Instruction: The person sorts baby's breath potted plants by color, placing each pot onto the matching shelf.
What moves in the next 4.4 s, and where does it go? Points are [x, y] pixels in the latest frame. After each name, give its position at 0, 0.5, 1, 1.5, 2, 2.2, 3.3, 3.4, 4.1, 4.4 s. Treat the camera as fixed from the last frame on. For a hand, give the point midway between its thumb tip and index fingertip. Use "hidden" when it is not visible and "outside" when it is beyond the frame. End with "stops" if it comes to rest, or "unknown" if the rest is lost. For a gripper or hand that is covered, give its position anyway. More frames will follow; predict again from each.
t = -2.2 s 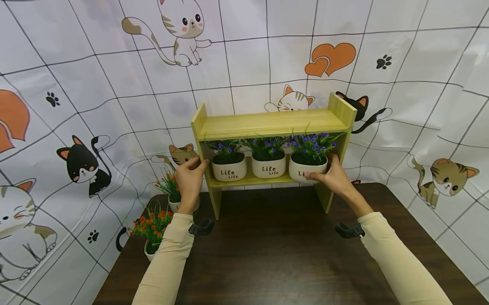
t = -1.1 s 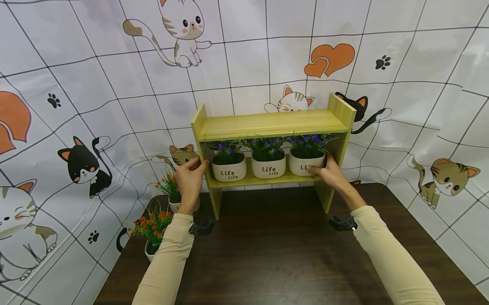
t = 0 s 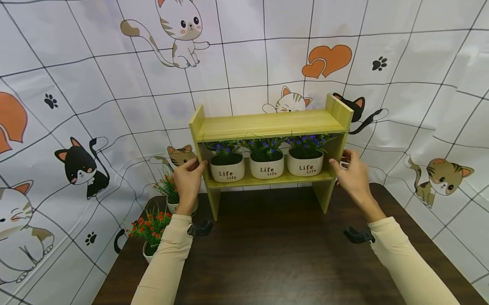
white pot with orange flowers: [153, 238] [153, 238] [153, 238] [153, 238] [153, 238] [153, 238] [168, 244] stops
left hand: [201, 158] [201, 158] [196, 162] [167, 175] [129, 200] [124, 208] [145, 245] [147, 247] [158, 244] [161, 245]
right hand: [333, 155] [330, 162] stops

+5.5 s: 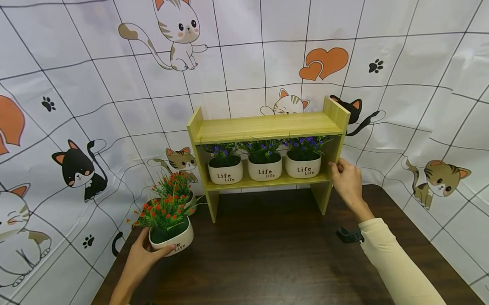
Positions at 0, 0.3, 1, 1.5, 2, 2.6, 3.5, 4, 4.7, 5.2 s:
white pot with orange flowers: [170, 228] [177, 216] [204, 183] [223, 157] [247, 130] [279, 104] [302, 99] [304, 103] stops
left hand: [164, 231] [171, 218] [195, 189] [215, 165] [241, 140] [268, 110] [293, 105] [294, 109] [283, 107] [267, 108]

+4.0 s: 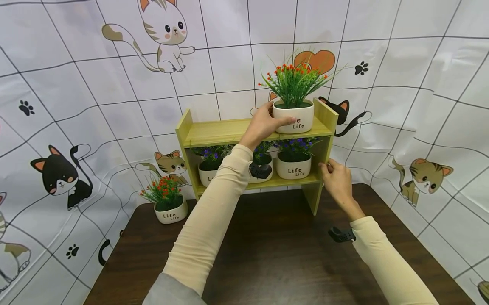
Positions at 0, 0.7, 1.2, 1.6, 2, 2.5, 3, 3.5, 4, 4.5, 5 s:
left hand: [283, 110] [272, 108] [256, 110] [229, 112] [196, 125] [166, 150] [147, 175] [145, 199] [154, 207] [163, 209] [166, 210]

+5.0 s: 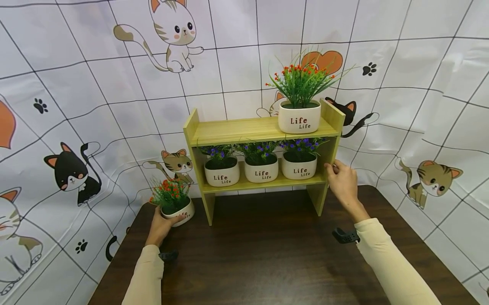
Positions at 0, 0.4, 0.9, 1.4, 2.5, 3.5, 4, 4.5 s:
white pot with orange flowers: [176, 206] [174, 205] [169, 199] [166, 193] [159, 184] [183, 153] [203, 134] [215, 112]
left hand: [172, 208] [170, 207] [165, 200] [162, 195] [164, 182] [183, 158] [200, 141] [209, 118]

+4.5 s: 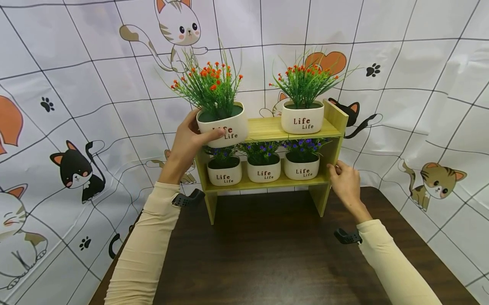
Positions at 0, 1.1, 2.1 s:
white pot with orange flowers: [220, 112] [235, 107] [236, 108]
left hand: [213, 118] [226, 111] [220, 109]

